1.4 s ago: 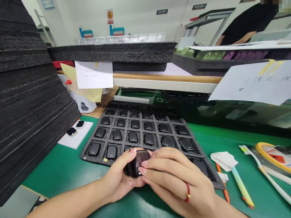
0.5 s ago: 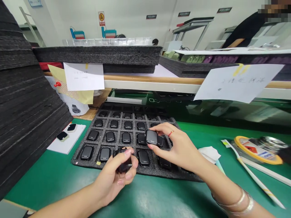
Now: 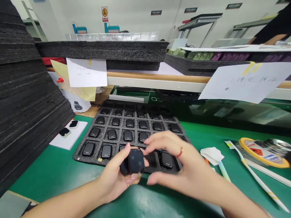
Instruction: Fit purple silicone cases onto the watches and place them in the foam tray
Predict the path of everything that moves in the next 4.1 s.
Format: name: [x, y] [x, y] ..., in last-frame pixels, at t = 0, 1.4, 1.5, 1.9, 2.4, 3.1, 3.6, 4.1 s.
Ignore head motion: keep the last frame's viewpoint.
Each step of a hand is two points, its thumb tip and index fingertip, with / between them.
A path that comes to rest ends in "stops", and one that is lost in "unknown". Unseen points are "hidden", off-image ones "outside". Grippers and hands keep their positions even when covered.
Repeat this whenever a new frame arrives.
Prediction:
black smartwatch body: [136, 161] [138, 168] [140, 170] [141, 162] [159, 141] hidden hidden [155, 143]
black smartwatch body: hidden [125, 166] [127, 165] [127, 165] [134, 170] [139, 164] [139, 166] [138, 164]
left hand: [132, 143]/[144, 157] [133, 151]/[140, 166] [133, 150]/[142, 163] [134, 145]/[140, 161] [134, 142]/[145, 171] [131, 145]/[145, 165] [132, 145]/[153, 157] [131, 145]/[148, 162]
right hand: [146, 166]/[148, 149] [133, 181]/[130, 153] [133, 177]/[132, 152] [142, 166]/[139, 145] [156, 150]/[154, 132] [148, 154]/[152, 160] [166, 153]/[168, 148] [145, 183]/[137, 179]

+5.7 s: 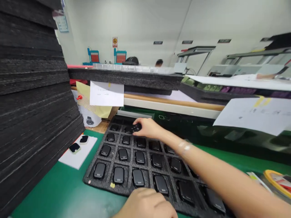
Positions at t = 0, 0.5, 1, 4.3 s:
black smartwatch body: [136, 127] [127, 115] hidden hidden
right hand: [134, 130]/[134, 125] [122, 117]/[123, 113] [133, 126]/[133, 121] unknown

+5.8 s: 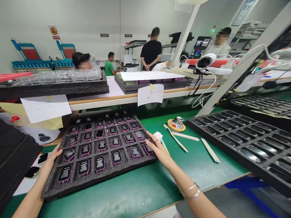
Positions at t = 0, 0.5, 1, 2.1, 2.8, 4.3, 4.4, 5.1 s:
foam tray of purple watches: [101, 148] [107, 158] [110, 157] stops
orange pry tool: hidden [160, 144] [159, 144] [139, 114] [140, 115] [127, 116] [127, 116] [117, 119]
purple-cased watch: hidden hidden hidden [129, 123] [128, 123] [119, 126] [119, 126] hidden
right hand: [146, 139]/[145, 130] [172, 155]/[159, 150] [156, 143]/[157, 142] [133, 114]/[132, 115] [132, 116]/[131, 116] [120, 118]/[120, 118] [118, 118]/[118, 118] [109, 121]/[109, 121]

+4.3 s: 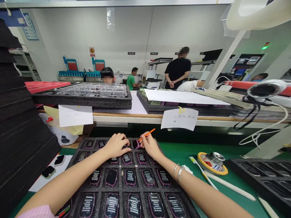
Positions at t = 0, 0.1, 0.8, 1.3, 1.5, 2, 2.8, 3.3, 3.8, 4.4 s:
orange pry tool: [147, 134] [146, 135] [135, 135] [142, 141] [140, 147] [138, 148] [136, 147] [157, 144] [156, 147] [153, 149]
left hand: [131, 149]/[129, 146] [128, 149]/[127, 145] [125, 148]/[124, 140] [131, 166]/[131, 159] [128, 165]/[129, 161] [126, 164]/[127, 153] [125, 164]/[128, 152] [148, 167]/[147, 160] [145, 166]/[145, 159] [144, 166]/[141, 152]
right hand: [138, 135]/[138, 134] [136, 135]/[135, 134] [127, 136]/[126, 135] [132, 140]/[131, 141] [130, 146]/[129, 149] [129, 149]/[127, 151] [126, 148]/[125, 148] [149, 142]/[147, 142] [148, 147]/[146, 150] [145, 148]/[146, 153]

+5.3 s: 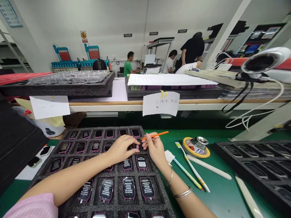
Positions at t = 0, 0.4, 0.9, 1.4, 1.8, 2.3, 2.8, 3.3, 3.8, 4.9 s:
orange pry tool: [155, 135] [151, 136] [156, 137] [154, 150] [154, 151] [150, 149] [135, 149] [134, 151] [126, 147] [129, 150]
purple-cased watch: [127, 163] [127, 163] hidden hidden hidden [122, 164] [120, 162] [120, 161] [126, 163] [126, 163]
left hand: [139, 151]/[140, 145] [140, 151]/[137, 141] [149, 174]/[147, 165] [139, 169]/[141, 164] [139, 170]/[137, 158] [126, 175]/[126, 164] [124, 172]/[122, 155] [125, 173]/[122, 151] [106, 174]/[107, 165] [109, 199]/[111, 188]
right hand: [146, 133]/[143, 136] [142, 135]/[141, 138] [146, 134]/[144, 137] [144, 148]/[146, 155] [142, 149]/[146, 156] [137, 147]/[141, 152] [125, 149]/[129, 153] [122, 151]/[127, 155] [113, 149]/[119, 151] [114, 151]/[118, 154]

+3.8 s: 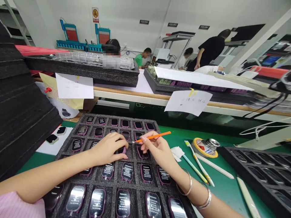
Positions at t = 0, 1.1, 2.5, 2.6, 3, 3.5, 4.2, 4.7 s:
orange pry tool: [153, 137] [157, 140] [145, 161] [151, 159] [187, 161] [181, 171] [176, 169] [204, 171]
left hand: [127, 159]/[127, 151] [133, 180]/[132, 171] [126, 187]/[125, 164] [128, 187]/[128, 164] [158, 195]/[153, 175] [147, 184]/[149, 174] [147, 181]/[150, 167] [170, 188]/[170, 178]
right hand: [141, 137]/[142, 140] [141, 139]/[142, 142] [133, 161]/[134, 167] [140, 156]/[140, 162] [168, 155]/[162, 158] [165, 166]/[164, 170] [165, 164]/[164, 169] [187, 163]/[181, 166]

